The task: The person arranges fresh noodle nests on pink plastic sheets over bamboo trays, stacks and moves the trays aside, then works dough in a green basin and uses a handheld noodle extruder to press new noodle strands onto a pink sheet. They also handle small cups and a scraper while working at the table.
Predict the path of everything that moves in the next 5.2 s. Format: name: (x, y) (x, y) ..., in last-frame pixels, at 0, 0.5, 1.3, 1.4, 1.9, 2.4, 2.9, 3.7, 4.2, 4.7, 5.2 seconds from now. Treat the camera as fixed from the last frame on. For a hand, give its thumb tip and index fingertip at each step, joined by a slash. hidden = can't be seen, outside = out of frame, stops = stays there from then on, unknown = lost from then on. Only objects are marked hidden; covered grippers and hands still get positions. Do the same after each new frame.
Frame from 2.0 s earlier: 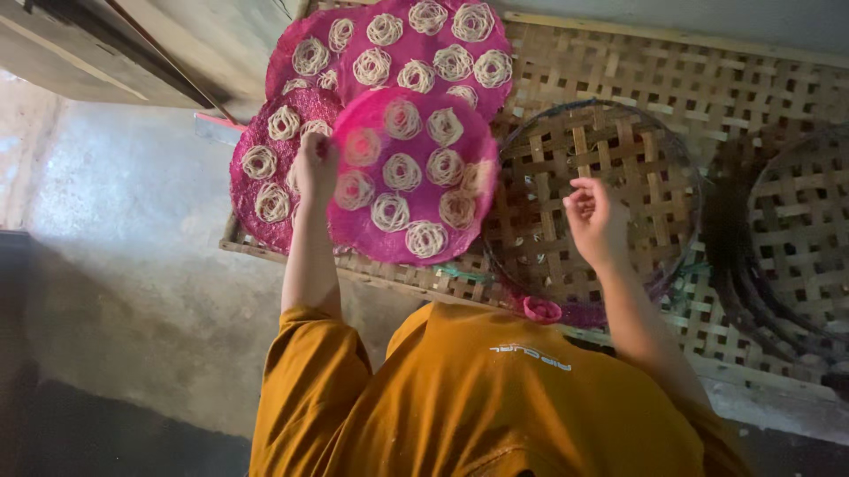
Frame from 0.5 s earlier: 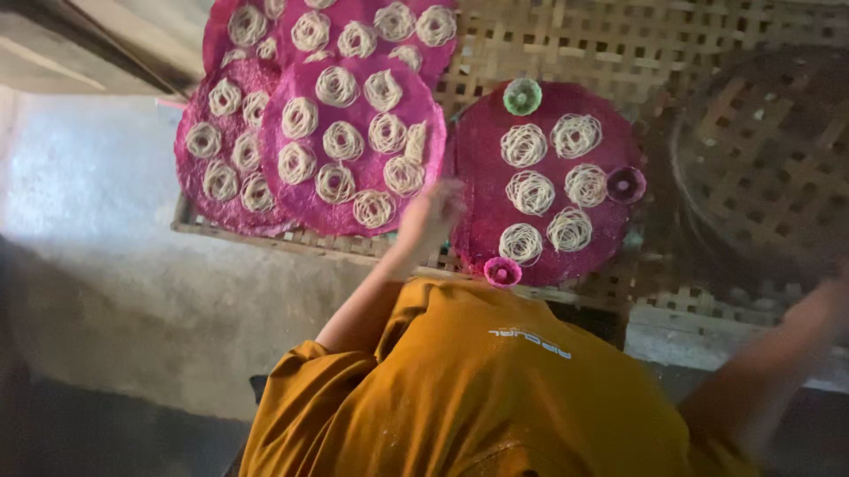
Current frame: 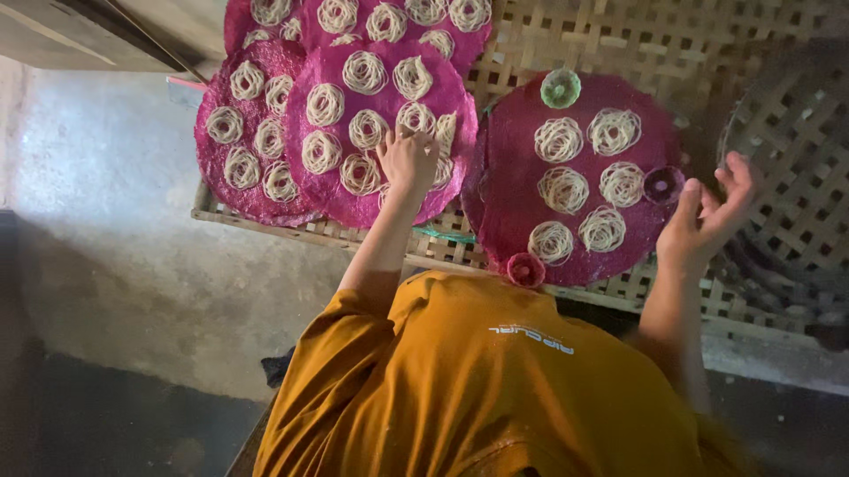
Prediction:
crumpled noodle nest: (446, 131) (457, 137) (465, 128) (467, 127) (455, 138) (470, 138) (455, 136) (462, 145) (462, 136) (464, 143) (467, 129)
left hand: (434, 145)/(429, 144) (457, 150)/(451, 149) (460, 146)/(458, 138) (457, 146)/(457, 137) (455, 147)/(457, 143) (450, 149)/(451, 142) (452, 134)/(450, 125) (453, 143)/(453, 129) (460, 145)/(461, 137) (454, 144)/(455, 138) (449, 126)/(455, 119)
right hand: (693, 190)/(727, 169) (707, 242)/(730, 229) (511, 159)/(509, 155) (499, 154)/(498, 149) (463, 139)/(466, 136) (476, 137)/(476, 144) (477, 133)/(480, 133) (478, 145)/(476, 149) (471, 144)/(476, 149) (480, 146)/(479, 152) (488, 145)/(501, 119)

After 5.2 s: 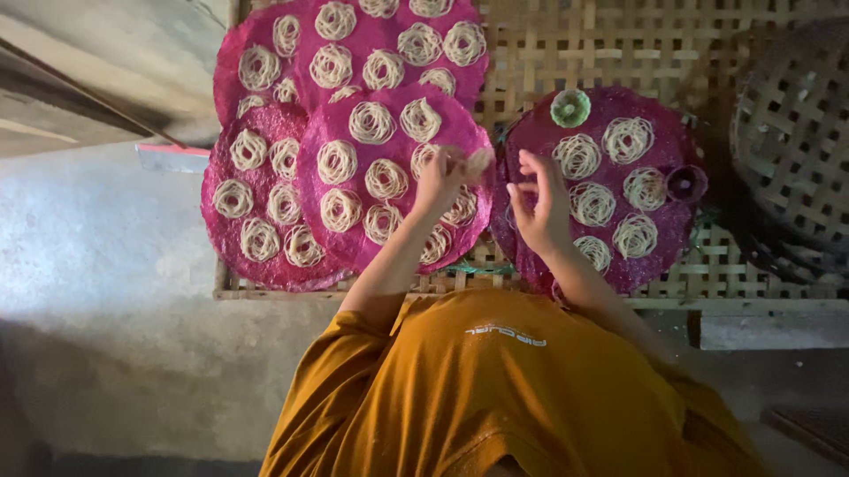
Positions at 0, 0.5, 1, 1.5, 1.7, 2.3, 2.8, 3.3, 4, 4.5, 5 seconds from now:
round woven bamboo tray: (807, 139) (807, 139) (792, 137) outside outside (791, 189) (805, 184) stops
white noodle nest: hidden hidden hidden hidden outside (793, 121) (791, 118) (791, 121) (800, 113) (797, 96) (838, 46)
left hand: (459, 163)/(462, 155) (480, 183)/(485, 168) (692, 143)/(687, 140) outside/(844, 53) (820, 49)/(813, 19) (722, 148)/(722, 131) (738, 146)/(761, 124) (757, 135)/(765, 116) (746, 131)/(774, 102) (778, 81)/(779, 74) (788, 26)/(784, 30)
right hand: (510, 182)/(520, 157) (734, 232)/(765, 221) (809, 249)/(791, 239) outside outside outside (790, 144)/(807, 122) (805, 123)/(811, 114) (800, 129)/(811, 111) (802, 86)/(804, 80) outside

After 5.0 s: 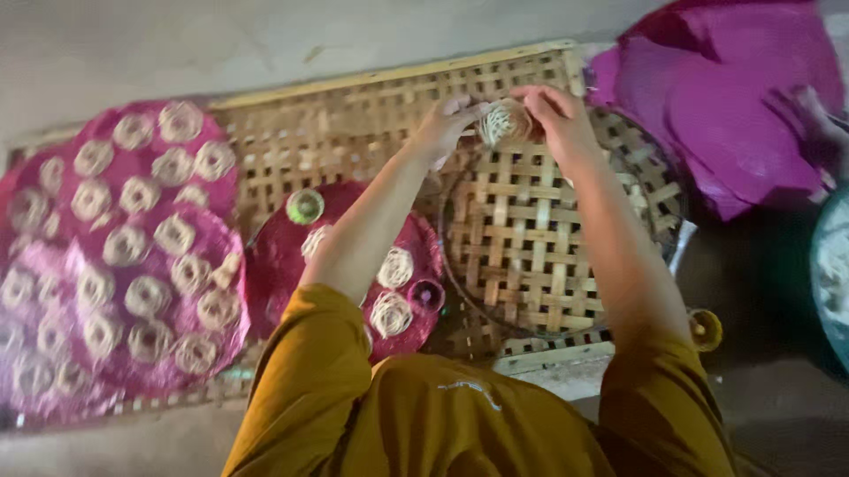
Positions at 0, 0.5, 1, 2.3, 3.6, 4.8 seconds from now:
white noodle nest: (501, 122) (282, 256) stops
white noodle nest: (586, 172) (586, 172) (586, 172) (573, 184) (563, 210) (300, 322)
left hand: (484, 105)/(490, 106) (275, 250)/(275, 231) (254, 241)/(260, 218) (563, 165)/(572, 156) (544, 202)/(570, 175) (282, 306)/(279, 291)
right hand: (524, 98)/(511, 96) (295, 240)/(281, 224) (307, 239)/(294, 209) (559, 320)/(557, 306) (563, 208)/(565, 206) (333, 310)/(319, 289)

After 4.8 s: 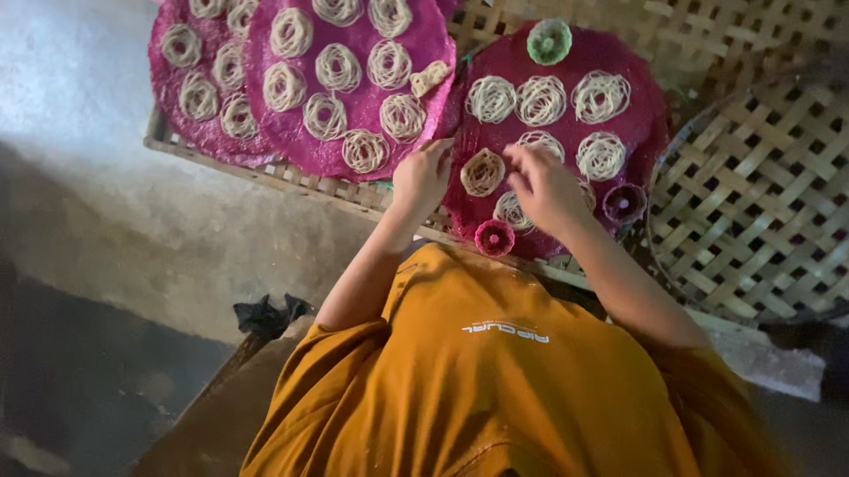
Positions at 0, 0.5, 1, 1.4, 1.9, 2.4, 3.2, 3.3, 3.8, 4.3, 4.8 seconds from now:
dark pink plastic sheet with noodle nests: (554, 143) (554, 143) (554, 143) (554, 143) (554, 143) (554, 143) (545, 159) (544, 154) (554, 139) outside outside
white noodle nest: (491, 99) (491, 99) (491, 99) (491, 99) (491, 99) (491, 99) (491, 99) (491, 99) (485, 85) outside outside
white noodle nest: (483, 172) (483, 172) (483, 172) (483, 172) (483, 172) (483, 172) (483, 172) (483, 172) (491, 164) outside outside
small pink cup: (494, 238) (581, 229) (618, 83) (597, 51) outside outside hidden hidden hidden hidden hidden
small dark purple cup: (624, 204) (632, 215) (625, 88) (602, 54) outside hidden hidden hidden hidden hidden hidden
small green cup: (549, 41) (549, 41) (549, 41) (582, 50) hidden hidden hidden hidden hidden hidden hidden
left hand: (453, 160)/(454, 143) (462, 173)/(470, 156) (423, 171)/(430, 154) (366, 195)/(368, 180) (409, 200)/(411, 179) (428, 182)/(421, 151) (436, 175)/(427, 164) (438, 173)/(430, 165) (449, 148)/(444, 143) (385, 18)/(388, 11) (421, 87)/(417, 86)
right hand: (506, 189)/(502, 161) (565, 248)/(573, 195) (584, 100)/(624, 54) (573, 68)/(618, 17) outside outside (641, 127)/(661, 112) (647, 109)/(665, 96) (655, 78)/(672, 80) outside (542, 92)/(542, 78)

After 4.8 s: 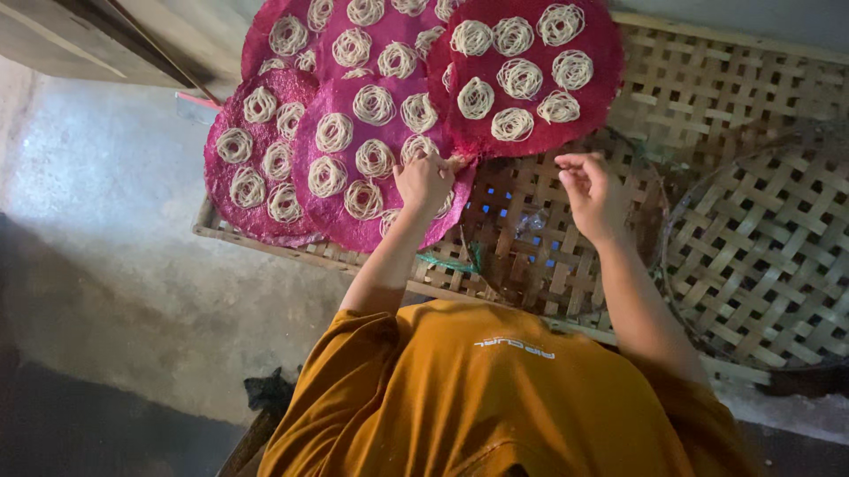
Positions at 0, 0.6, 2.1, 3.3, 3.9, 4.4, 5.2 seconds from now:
crumpled noodle nest: (454, 163) (473, 197) (496, 204) (496, 213) (503, 214) (492, 223) (489, 234)
left hand: (448, 169)/(443, 168) (457, 183)/(459, 179) (476, 198)/(483, 193) (479, 205)/(484, 200) (490, 226)/(491, 215) (486, 223)/(488, 220) (481, 233)/(481, 228)
right hand: (561, 172)/(559, 161) (502, 192)/(492, 189) (519, 199)/(515, 196) (510, 213)/(517, 200) (513, 228)/(519, 201) (511, 241)/(516, 219) (511, 241)/(513, 231)

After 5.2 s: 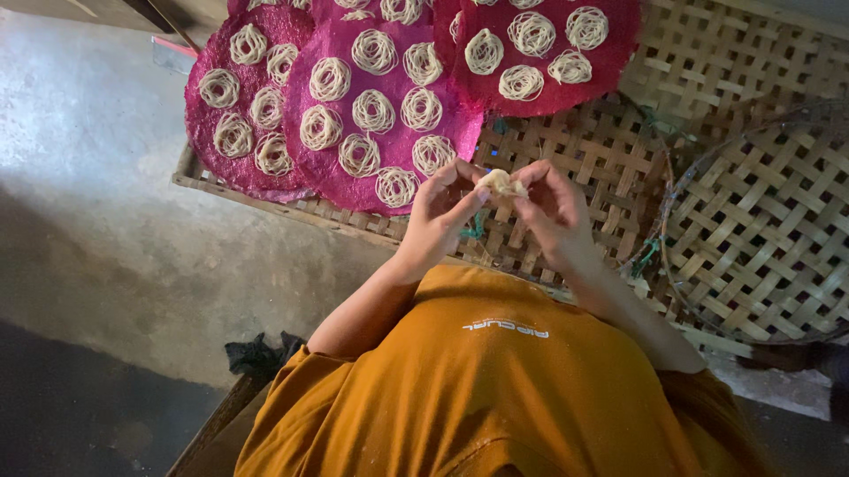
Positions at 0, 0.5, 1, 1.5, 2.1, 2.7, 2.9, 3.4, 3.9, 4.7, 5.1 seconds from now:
crumpled noodle nest: (499, 186) (497, 192) (511, 187) (474, 187) (478, 189) (473, 192) (475, 198) (478, 187) (476, 181) (475, 174) (466, 169)
left hand: (486, 189)/(486, 184) (479, 188)/(474, 184) (487, 202)/(482, 173) (461, 189)/(463, 177) (462, 184)/(463, 169) (451, 189)/(453, 186) (456, 197)/(463, 188) (462, 189)/(462, 183) (450, 171)/(457, 170) (462, 190)/(459, 154) (457, 186)/(454, 146)
right hand: (517, 200)/(519, 189) (519, 191)/(526, 183) (522, 177)/(522, 158) (489, 202)/(493, 183) (491, 195)/(494, 190) (510, 189)/(509, 185) (493, 192)/(504, 184) (510, 175)/(509, 176) (504, 172)/(505, 166) (492, 187)/(491, 149) (482, 185)/(481, 153)

